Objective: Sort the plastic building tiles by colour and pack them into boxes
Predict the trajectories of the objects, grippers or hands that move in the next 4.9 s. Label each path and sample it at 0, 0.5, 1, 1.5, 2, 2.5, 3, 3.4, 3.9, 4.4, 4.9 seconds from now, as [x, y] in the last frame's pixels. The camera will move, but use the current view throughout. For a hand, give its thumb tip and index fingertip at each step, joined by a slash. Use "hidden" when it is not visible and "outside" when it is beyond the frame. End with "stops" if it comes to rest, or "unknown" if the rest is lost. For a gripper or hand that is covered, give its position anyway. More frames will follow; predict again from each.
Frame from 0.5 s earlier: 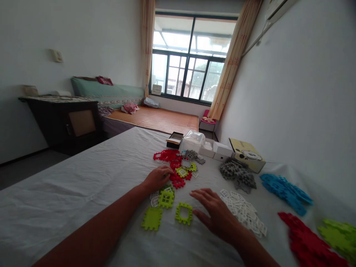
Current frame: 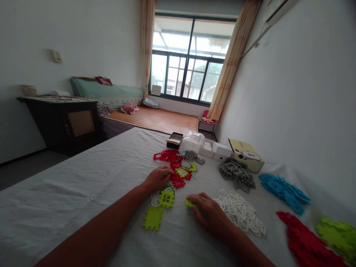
lime green open frame tile: [190, 202] [193, 205] [240, 199] [345, 230] hidden hidden hidden hidden hidden hidden hidden
lime green four-pane tile: [167, 198] [167, 198] [167, 198] [167, 198] [167, 198] [180, 195] [182, 194] [198, 208] outside hidden hidden
right hand: [194, 213]/[186, 199] [194, 216]/[190, 194] [243, 208]/[239, 193] [331, 219]/[328, 214] [180, 202]/[177, 194] [179, 202]/[176, 188] [183, 201]/[181, 188] [199, 219]/[195, 202] outside [256, 208]/[251, 199] [143, 235]/[139, 210]

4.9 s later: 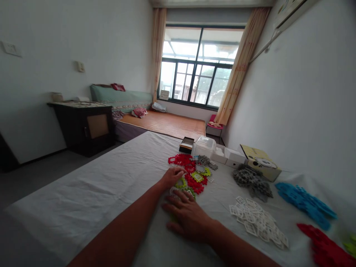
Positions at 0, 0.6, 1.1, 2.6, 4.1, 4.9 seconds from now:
small red toothed tile: hidden hidden hidden [199, 186] [222, 192] hidden
left hand: [183, 173]/[186, 173] [185, 176]/[188, 176] [186, 183]/[190, 181] [191, 178]/[195, 179] stops
right hand: [169, 232]/[163, 209] [197, 202]/[190, 195] [202, 202]/[195, 201] [204, 195]/[203, 184] [228, 190]/[221, 190] [223, 196]/[217, 188]

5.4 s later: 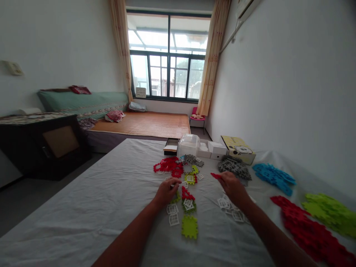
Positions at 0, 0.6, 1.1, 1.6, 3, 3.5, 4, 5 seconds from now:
red triangular tile: [187, 194] [187, 194] [184, 194] [279, 201] hidden hidden hidden hidden
red cut-out tile: [195, 179] [195, 179] [195, 179] [195, 179] [267, 190] hidden hidden hidden
white lattice window piece: [190, 179] [190, 179] [190, 179] [190, 179] [190, 179] [190, 179] [186, 193] hidden
right hand: [218, 180]/[215, 177] [263, 200]/[259, 192] [184, 199]/[183, 192] [283, 205]/[284, 203] [263, 194]/[266, 187] [223, 200]/[219, 194] [187, 200]/[185, 190] [199, 189]/[196, 184]

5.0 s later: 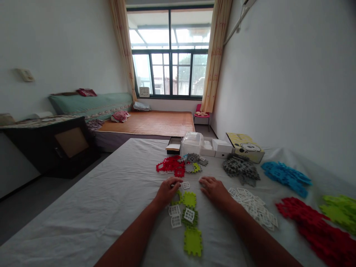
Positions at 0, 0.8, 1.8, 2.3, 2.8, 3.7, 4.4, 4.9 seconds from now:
right hand: [202, 189]/[199, 183] [200, 189]/[191, 181] [196, 208]/[192, 201] [188, 227]/[182, 213] [188, 224]/[184, 214] [215, 190]/[214, 192] [194, 225]/[192, 210] [214, 188]/[219, 191]

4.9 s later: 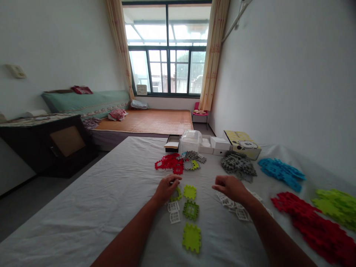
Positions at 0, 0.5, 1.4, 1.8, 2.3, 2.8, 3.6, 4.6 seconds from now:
lime green solid square tile: [190, 192] [190, 192] [190, 192] [190, 192] [190, 192] [190, 192] [195, 200] [331, 194]
white arched window piece: [173, 207] [173, 207] [173, 207] [174, 209] [183, 194] hidden hidden hidden
right hand: [212, 185]/[217, 188] [174, 229]/[170, 216] [204, 184]/[200, 182] [178, 215]/[176, 210] [192, 194]/[189, 194] [228, 181]/[229, 184] [200, 194]/[191, 187] [339, 180]/[334, 175]

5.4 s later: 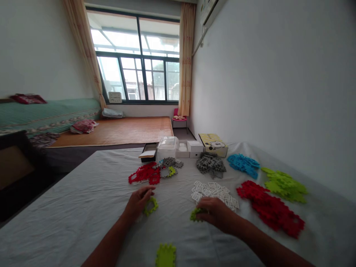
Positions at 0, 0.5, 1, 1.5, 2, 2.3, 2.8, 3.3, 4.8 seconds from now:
lime green solid square tile: [166, 256] [166, 256] [166, 256] [211, 189] [269, 175] hidden hidden hidden hidden
lime green round-hole tile: [150, 207] [150, 207] [150, 207] [150, 207] [150, 207] [150, 207] [169, 217] [275, 173] hidden
left hand: [153, 191]/[155, 190] [155, 191]/[155, 189] [152, 191]/[155, 189] [151, 190]/[153, 188] [156, 190]/[160, 188] [146, 185]/[152, 185] stops

